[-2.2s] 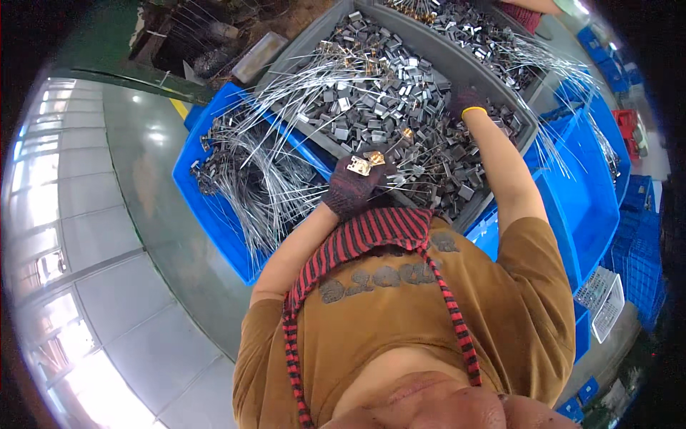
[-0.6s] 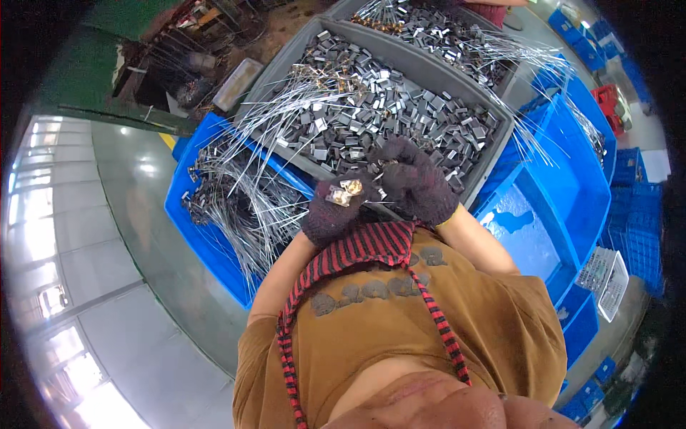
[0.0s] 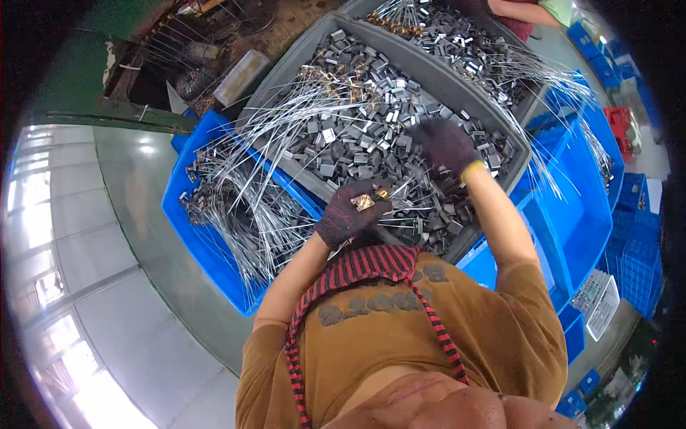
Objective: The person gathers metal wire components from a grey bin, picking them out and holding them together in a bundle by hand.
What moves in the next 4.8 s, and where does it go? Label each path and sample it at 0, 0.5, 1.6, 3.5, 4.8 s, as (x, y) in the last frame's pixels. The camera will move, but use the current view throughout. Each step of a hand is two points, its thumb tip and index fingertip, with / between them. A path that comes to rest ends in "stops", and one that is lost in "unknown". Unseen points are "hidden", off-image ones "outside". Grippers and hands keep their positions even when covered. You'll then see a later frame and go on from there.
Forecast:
small bunch of brass-tipped wires: (370, 199) (362, 194) (370, 206) (392, 180) (416, 205)
left hand: (385, 209)/(383, 190) (382, 200)/(386, 179) (383, 218)/(383, 186) (411, 191)/(413, 181) (402, 229)/(418, 218)
right hand: (409, 134)/(420, 134) (419, 104)/(422, 95) (389, 219)/(386, 200) (407, 176)/(399, 159) (444, 187)/(440, 163)

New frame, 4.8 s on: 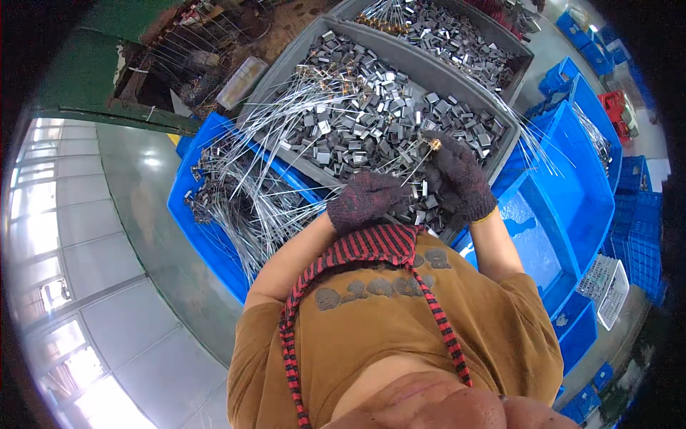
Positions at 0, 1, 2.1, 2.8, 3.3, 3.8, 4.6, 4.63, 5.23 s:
small bunch of brass-tipped wires: (405, 180) (384, 173) (386, 188) hidden hidden hidden hidden hidden hidden
small bunch of brass-tipped wires: hidden hidden hidden hidden (335, 100) (353, 78) (368, 132) (368, 133) (354, 146)
left hand: (394, 206)/(408, 193) (377, 177)/(376, 169) (383, 192)/(382, 175) (356, 136)/(363, 128) (343, 117)/(343, 99) (324, 109)/(331, 89) (362, 148)/(356, 134) (361, 151)/(357, 138) (330, 171)/(328, 161)
right hand: (429, 158)/(425, 140) (466, 149)/(465, 134) (435, 101)/(435, 91) (424, 116)/(422, 109) (417, 97)/(421, 111) (441, 86)/(428, 83) (438, 120)/(435, 109) (437, 121)/(434, 110) (428, 132)/(417, 116)

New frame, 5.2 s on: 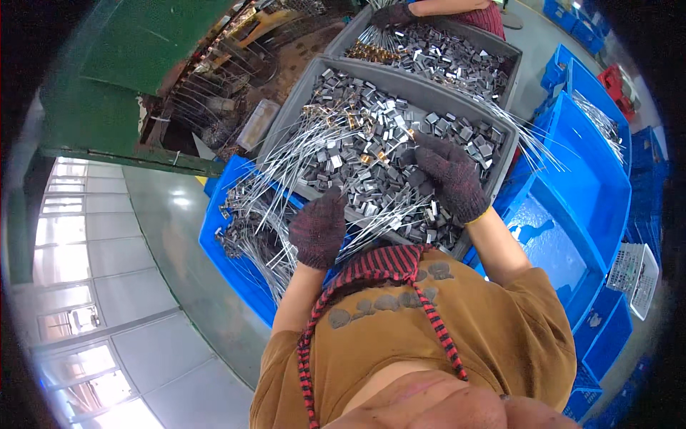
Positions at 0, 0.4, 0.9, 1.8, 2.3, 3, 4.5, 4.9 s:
small bunch of brass-tipped wires: (359, 177) (363, 195) (364, 198) (294, 230) (348, 209) (340, 210) (372, 222) (349, 200)
left hand: (340, 202)/(338, 193) (346, 216)/(342, 206) (346, 219)/(344, 213) (286, 243)/(288, 241) (342, 222)/(340, 214) (338, 224)/(341, 218) (363, 233)/(365, 227) (348, 221)/(350, 214)
right hand: (420, 154)/(411, 141) (405, 172)/(402, 150) (416, 162)/(401, 151) (455, 153)/(454, 151) (396, 144)/(401, 135) (398, 159)/(392, 150) (405, 148)/(398, 139) (403, 138)/(406, 131)

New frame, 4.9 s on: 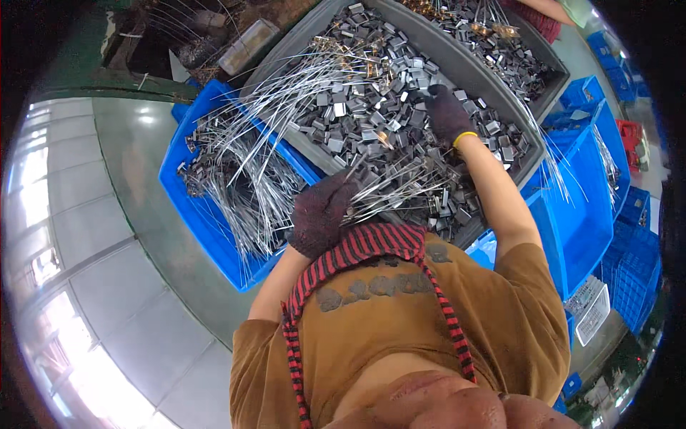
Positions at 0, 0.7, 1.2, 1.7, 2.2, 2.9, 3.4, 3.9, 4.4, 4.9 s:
small bunch of brass-tipped wires: (356, 168) (367, 205) (382, 205) (379, 207) (394, 188) (386, 184) hidden hidden hidden hidden
large bundle of brass-tipped wires: (303, 83) (303, 83) (303, 83) (303, 83) (303, 83) (303, 83) (306, 75) (320, 73) (315, 73) (311, 78)
left hand: (350, 194)/(353, 184) (346, 217)/(355, 214) (356, 218)/(364, 207) (349, 222)/(364, 204) (372, 198)/(377, 184) (372, 198)/(376, 185) (344, 91)/(346, 63) (323, 79)/(321, 68) (325, 76)/(314, 66) (321, 92)/(315, 73)
right hand: (423, 105)/(427, 98) (398, 223)/(385, 180) (417, 218)/(420, 179) (432, 202)/(426, 182) (447, 154)/(443, 147) (454, 119)/(457, 114) (473, 122)/(474, 118) (472, 111)/(473, 110) (474, 110)/(472, 110) (467, 113)/(472, 109)

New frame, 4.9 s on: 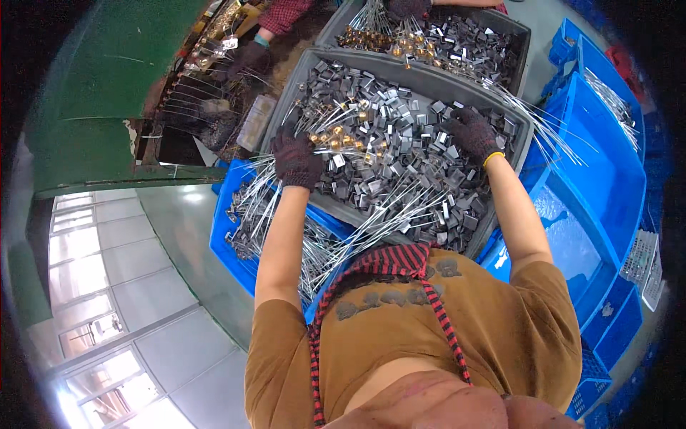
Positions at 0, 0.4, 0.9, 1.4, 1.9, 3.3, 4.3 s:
large bundle of brass-tipped wires: (305, 142) (303, 137) (302, 140) (287, 135) (314, 137) (276, 217) (282, 218)
left hand: (317, 151)/(306, 136) (311, 146)/(285, 129) (308, 152)/(292, 140) (292, 148)/(276, 146) (321, 158)/(307, 156) (280, 241)/(269, 231) (283, 243)/(270, 231)
right hand: (448, 121)/(454, 115) (441, 127)/(449, 123) (442, 128)/(450, 124) (441, 114)/(438, 115) (377, 164)/(378, 161) (344, 185)/(336, 171) (357, 179)/(338, 161)

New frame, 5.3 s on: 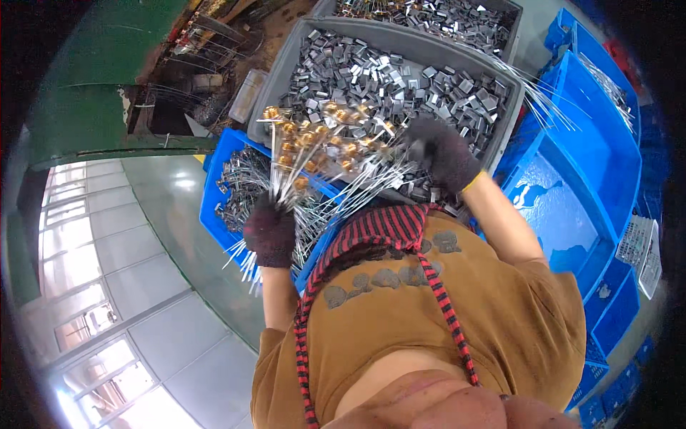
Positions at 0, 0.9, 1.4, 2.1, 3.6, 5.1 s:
large bundle of brass-tipped wires: (295, 177) (289, 174) (301, 177) (290, 176) (290, 184) (242, 193)
left hand: (283, 203)/(272, 193) (299, 199)/(312, 210) (312, 199)/(317, 201) (303, 199)/(306, 202) (306, 212)/(312, 220) (266, 209)/(271, 202)
right hand: (418, 142)/(415, 136) (395, 127)/(403, 121) (363, 122)/(361, 118) (389, 104)/(391, 94) (360, 147)/(355, 138) (412, 120)/(413, 119)

